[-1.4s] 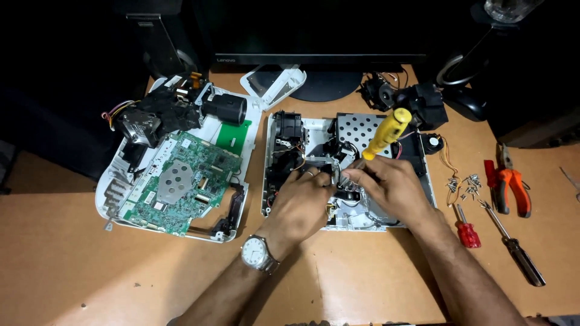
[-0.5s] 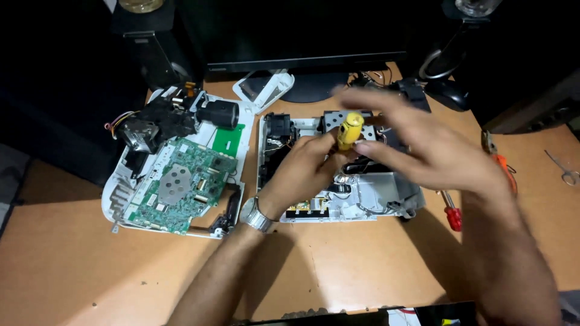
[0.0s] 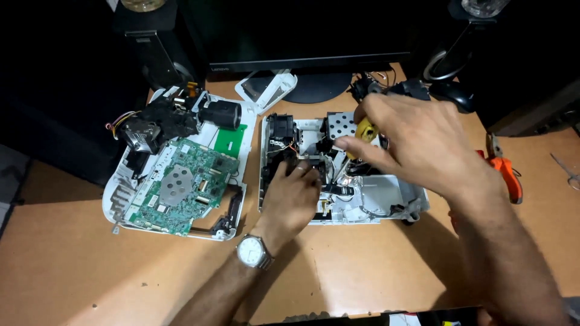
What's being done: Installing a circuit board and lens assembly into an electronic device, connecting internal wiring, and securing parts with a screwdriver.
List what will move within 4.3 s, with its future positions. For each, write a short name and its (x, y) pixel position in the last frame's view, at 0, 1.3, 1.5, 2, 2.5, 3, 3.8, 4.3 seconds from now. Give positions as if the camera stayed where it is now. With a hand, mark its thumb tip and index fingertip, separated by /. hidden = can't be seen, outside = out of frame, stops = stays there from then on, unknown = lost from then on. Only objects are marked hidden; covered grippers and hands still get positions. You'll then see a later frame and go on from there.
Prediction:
yellow-handled screwdriver: (362, 136) (356, 147) (365, 147) (354, 148) (341, 146) outside outside outside
left hand: (314, 191)/(311, 197) (310, 200)/(314, 185) (309, 200)/(314, 185) (310, 202)/(317, 184) (310, 197)/(319, 182) (310, 201)/(324, 180) (334, 213)/(351, 194) (344, 209)/(355, 190)
right hand: (345, 144)/(369, 121) (340, 168)/(360, 133) (345, 153)/(391, 146) (347, 169)/(373, 139) (351, 160)/(348, 129) outside outside outside

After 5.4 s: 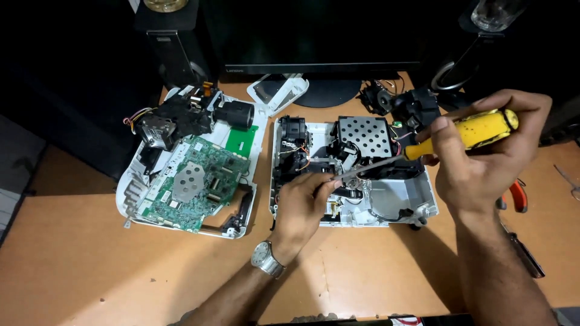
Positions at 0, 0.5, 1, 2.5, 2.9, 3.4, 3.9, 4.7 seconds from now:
yellow-handled screwdriver: (444, 141) (427, 100) (399, 99) (349, 133) (346, 120) (350, 125) (339, 127) (341, 129)
left hand: (336, 181)/(337, 182) (333, 176)/(332, 168) (333, 178)/(323, 156) (309, 162)/(318, 150) (347, 150)/(343, 142) (343, 164)/(342, 152) (325, 164)/(329, 167) (319, 173)/(318, 182)
right hand: (445, 111)/(485, 107) (382, 125)/(407, 86) (338, 146)/(340, 140) (324, 166)/(329, 161) (331, 164)/(341, 158) (328, 129)/(347, 112) (329, 144)/(332, 116) (327, 148)/(332, 114)

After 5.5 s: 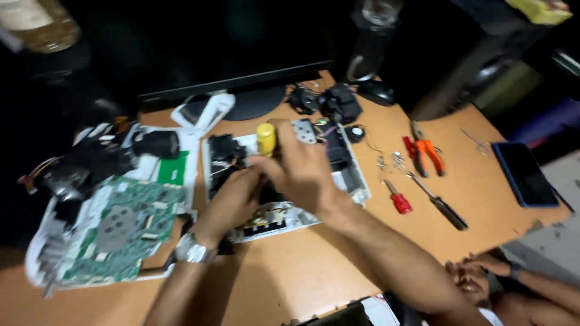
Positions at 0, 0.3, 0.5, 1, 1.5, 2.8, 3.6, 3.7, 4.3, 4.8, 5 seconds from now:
yellow-handled screwdriver: (266, 141) (414, 116) (483, 111) (452, 127) (447, 124) (356, 101) (316, 104) (313, 104) (296, 106) (305, 92) (296, 83)
small metal screw: hidden hidden hidden hidden hidden (280, 170) (219, 154) (211, 151) (192, 148) (220, 144) (237, 139)
left hand: (261, 190)/(267, 186) (272, 182)/(279, 160) (275, 190)/(284, 171) (274, 187)/(287, 175) (273, 188)/(286, 177) (281, 175)/(284, 163) (210, 150)/(216, 150) (203, 149)/(210, 148) (182, 147)/(191, 145) (176, 142)/(208, 133) (190, 145)/(206, 139)
right hand: (252, 162)/(264, 129) (383, 120)/(415, 105) (464, 105)/(498, 104) (435, 125)/(458, 122) (429, 122)/(454, 118) (353, 91)/(372, 82) (313, 97)/(328, 85) (310, 97)/(325, 83) (292, 111)/(310, 84) (298, 82)/(321, 66) (283, 82)/(309, 57)

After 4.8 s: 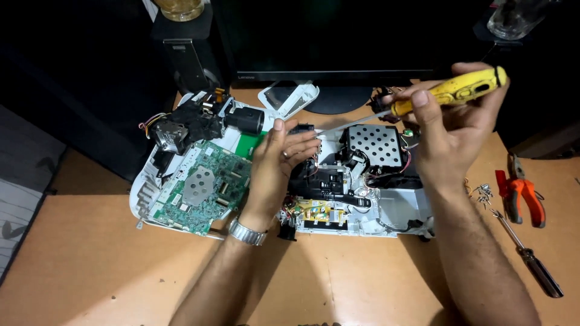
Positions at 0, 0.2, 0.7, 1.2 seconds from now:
yellow-handled screwdriver: (426, 99) (416, 88) (363, 97) (359, 92)
small metal screw: (318, 134) (334, 133) (319, 141) (319, 133)
left hand: (276, 123)/(299, 120) (286, 129)/(297, 125) (291, 138)/(301, 130) (285, 140)/(297, 130)
right hand: (421, 88)/(456, 74) (400, 84)/(441, 63) (347, 104)/(371, 74) (345, 97)/(368, 66)

